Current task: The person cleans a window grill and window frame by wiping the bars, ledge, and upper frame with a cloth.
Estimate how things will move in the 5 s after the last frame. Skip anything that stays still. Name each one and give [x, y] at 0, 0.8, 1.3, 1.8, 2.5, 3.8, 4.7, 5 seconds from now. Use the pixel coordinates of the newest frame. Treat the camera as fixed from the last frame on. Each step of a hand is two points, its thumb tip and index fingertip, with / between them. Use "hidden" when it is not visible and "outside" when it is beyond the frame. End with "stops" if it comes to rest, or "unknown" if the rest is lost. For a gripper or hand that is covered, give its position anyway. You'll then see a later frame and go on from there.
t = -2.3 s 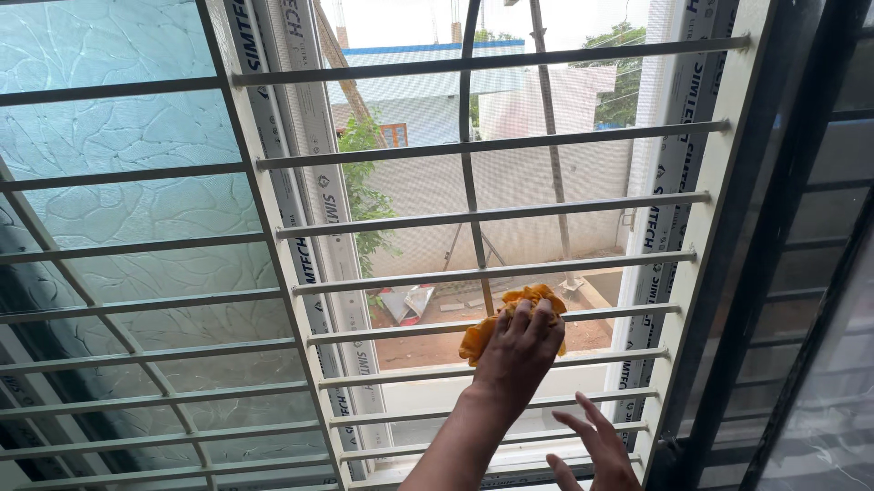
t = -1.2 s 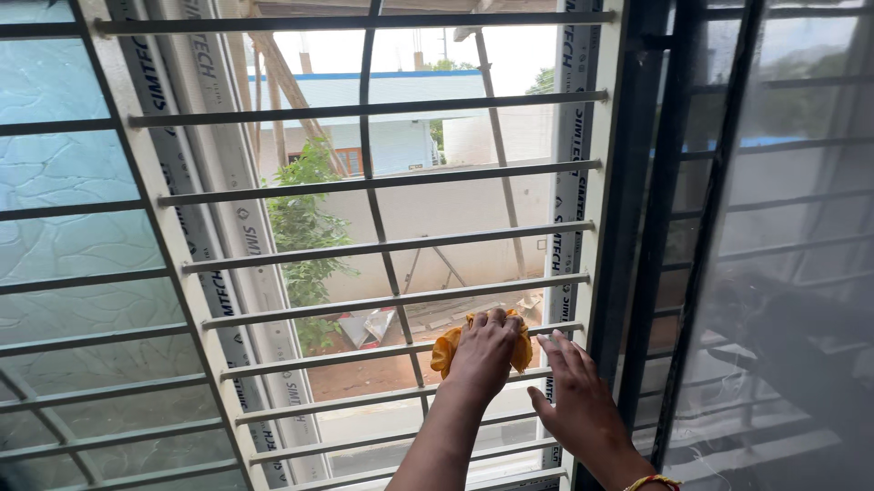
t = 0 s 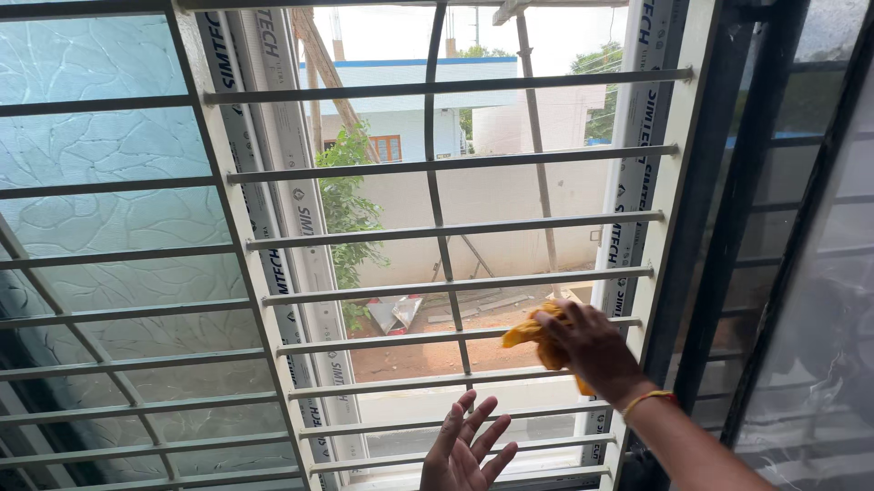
orange-yellow cleaning cloth: [549, 341] [572, 332] [557, 368] [575, 384] [439, 439] [417, 388] [473, 381] [408, 392]
left hand: [455, 404]/[468, 401] [448, 442]/[454, 433] [473, 459]/[462, 444] [460, 409]/[457, 417] [436, 425]/[437, 415] [425, 407]/[427, 363] [472, 405]/[461, 358] [419, 410]/[421, 372]
right hand: [553, 344]/[538, 308] [582, 329]/[564, 300] [545, 370]/[572, 332] [591, 376]/[571, 346] [447, 479]/[445, 411] [526, 413]/[549, 354] [531, 411]/[553, 352] [533, 411]/[552, 353]

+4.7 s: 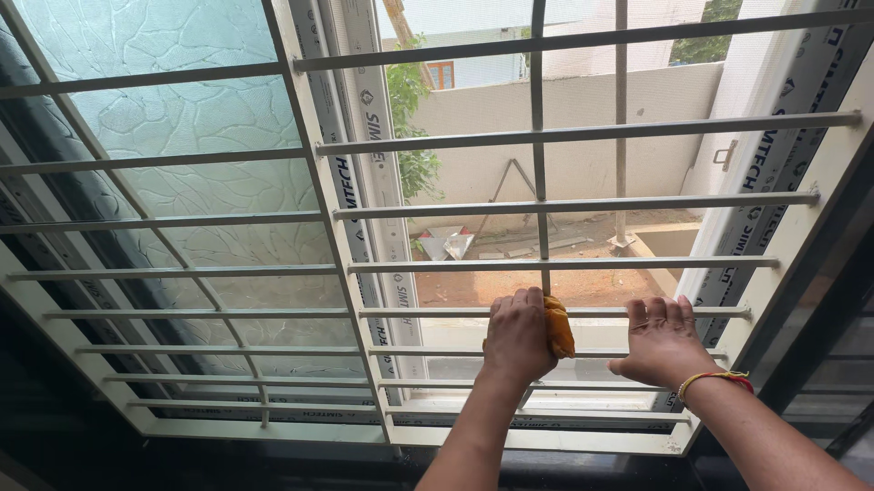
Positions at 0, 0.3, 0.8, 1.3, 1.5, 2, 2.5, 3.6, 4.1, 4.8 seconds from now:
orange-yellow cleaning cloth: [549, 329] [480, 335] [541, 371] [412, 368] [487, 373] [484, 323] [463, 330] [478, 339] [423, 327] [470, 307]
left hand: [546, 353]/[536, 304] [490, 353]/[496, 317] [535, 377]/[532, 339] [417, 372]/[412, 339] [491, 387]/[487, 340] [484, 338]/[471, 290] [459, 346]/[452, 312] [484, 347]/[477, 306] [421, 345]/[417, 314] [498, 294]/[494, 309]

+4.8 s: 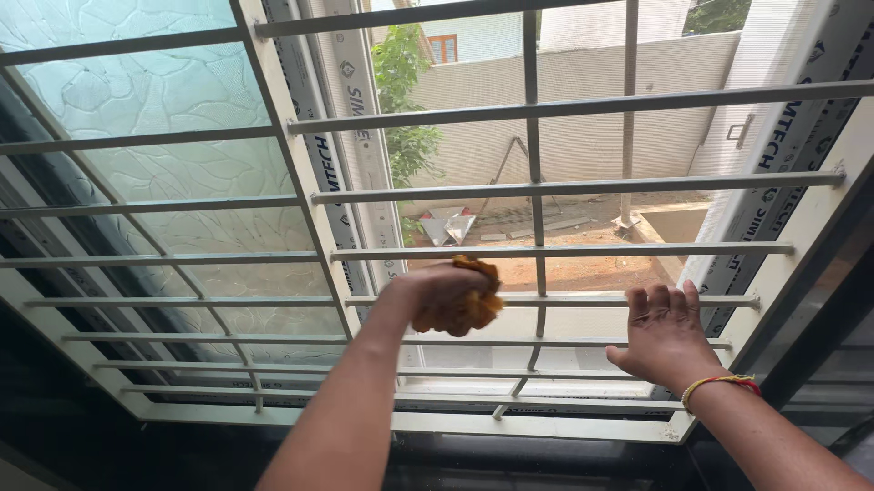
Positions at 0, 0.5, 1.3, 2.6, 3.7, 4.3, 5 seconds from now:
orange-yellow cleaning cloth: [464, 296] [540, 299] [382, 356] [426, 347] [437, 364] [427, 382] [453, 335]
left hand: [494, 283]/[490, 298] [560, 299]/[539, 296] [376, 353]/[380, 310] [427, 361]/[424, 337] [421, 345]/[420, 338] [404, 363]/[417, 357] [386, 365]/[405, 366]
right hand: [611, 352]/[642, 294] [613, 350]/[645, 295] [616, 352]/[650, 299] [614, 346]/[648, 292] [611, 347]/[642, 290] [605, 348]/[640, 294] [438, 369]/[437, 328]

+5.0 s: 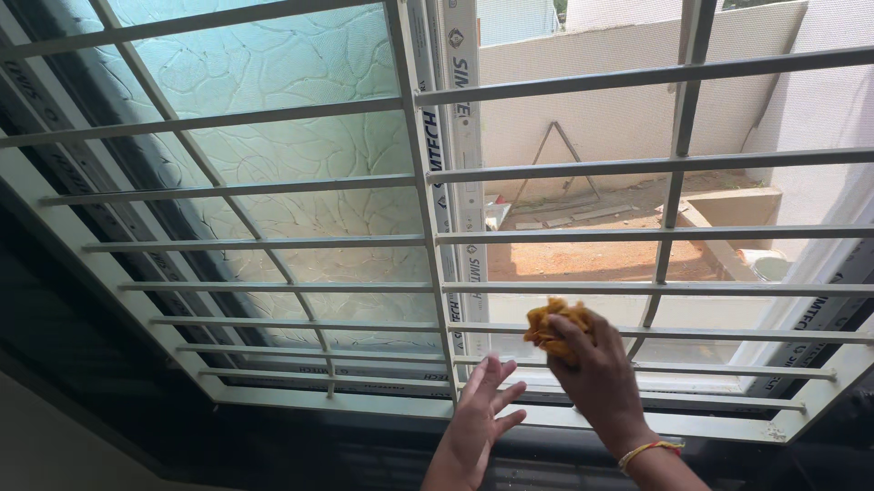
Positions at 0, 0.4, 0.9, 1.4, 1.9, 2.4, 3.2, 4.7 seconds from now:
orange-yellow cleaning cloth: [560, 330] [478, 307] [771, 352] [702, 348] [703, 354] [549, 394] [641, 365] [709, 387]
left hand: [488, 359]/[496, 360] [499, 345]/[472, 310] [616, 408]/[597, 331] [624, 413]/[605, 335] [615, 414]/[603, 337] [542, 410]/[529, 369] [640, 417]/[618, 355] outside/[615, 449]
right hand: [541, 365]/[543, 322] [484, 347]/[470, 299] [754, 382]/[765, 339] [706, 373]/[702, 339] [696, 382]/[695, 342] [569, 447]/[553, 396] [643, 387]/[629, 358] [718, 406]/[699, 358]

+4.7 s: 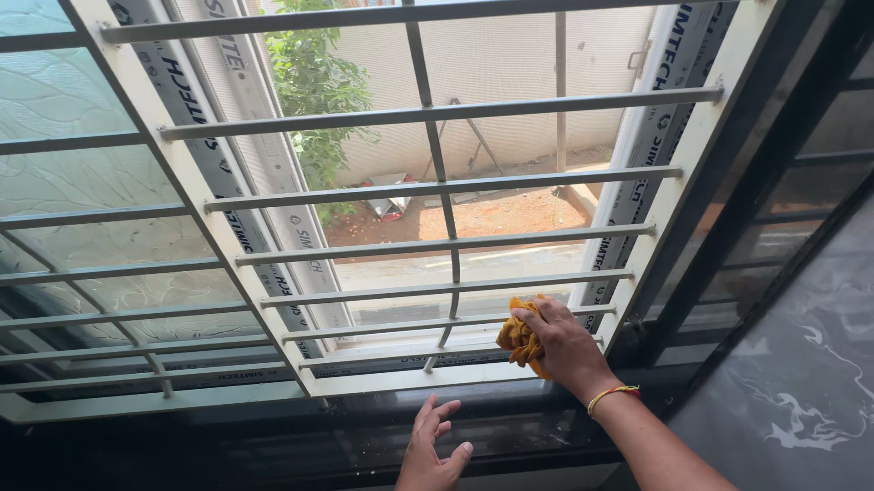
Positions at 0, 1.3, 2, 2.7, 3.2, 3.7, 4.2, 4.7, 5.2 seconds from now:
orange-yellow cleaning cloth: [526, 334] [549, 330] [461, 347] [470, 350] [566, 347] [404, 389] [420, 336] [324, 360] [360, 353]
left hand: [468, 445]/[457, 401] [545, 360]/[498, 324] [417, 366]/[443, 363] [429, 411]/[456, 413] [496, 351]/[498, 359] [400, 385]/[417, 380] [430, 365]/[427, 319] [320, 370]/[319, 342] [348, 357]/[357, 326]
right hand: [534, 349]/[516, 310] [550, 347]/[552, 306] [457, 371]/[447, 338] [462, 367]/[451, 336] [565, 345]/[561, 321] [409, 413]/[411, 357] [473, 368]/[486, 316] [480, 383]/[493, 320] [484, 387]/[494, 320]

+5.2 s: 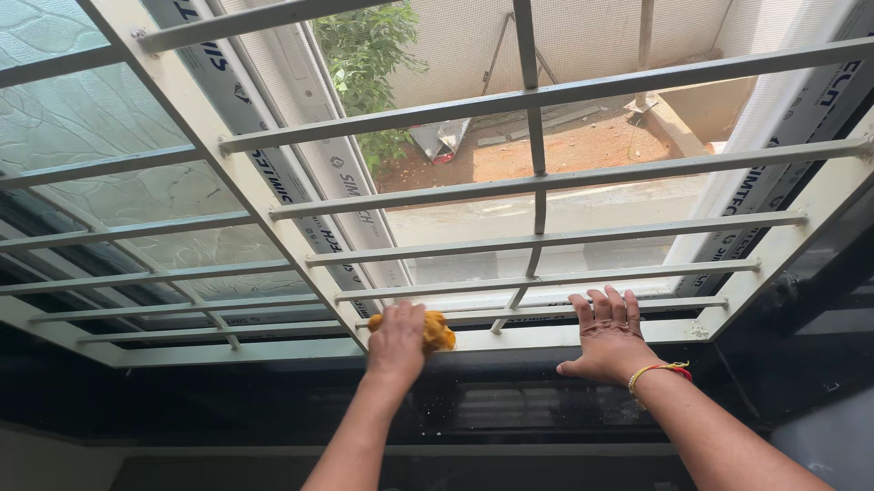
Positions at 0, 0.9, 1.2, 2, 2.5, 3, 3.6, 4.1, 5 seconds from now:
orange-yellow cleaning cloth: [423, 330] [470, 348] [416, 344] [485, 382] [557, 403] [503, 306] [501, 334] [657, 336] [480, 357]
left hand: [411, 333]/[420, 301] [488, 356]/[480, 314] [414, 350]/[413, 319] [467, 372]/[476, 367] [550, 406]/[549, 393] [478, 368]/[461, 317] [463, 383]/[471, 327] [456, 387]/[468, 330] [471, 389]/[462, 333]
right hand: [561, 373]/[575, 298] [554, 366]/[569, 289] [556, 365]/[570, 287] [553, 360]/[573, 285] [564, 409]/[556, 394] [487, 324]/[507, 278] [506, 352]/[505, 317] [681, 343]/[672, 305] [478, 372]/[481, 357]

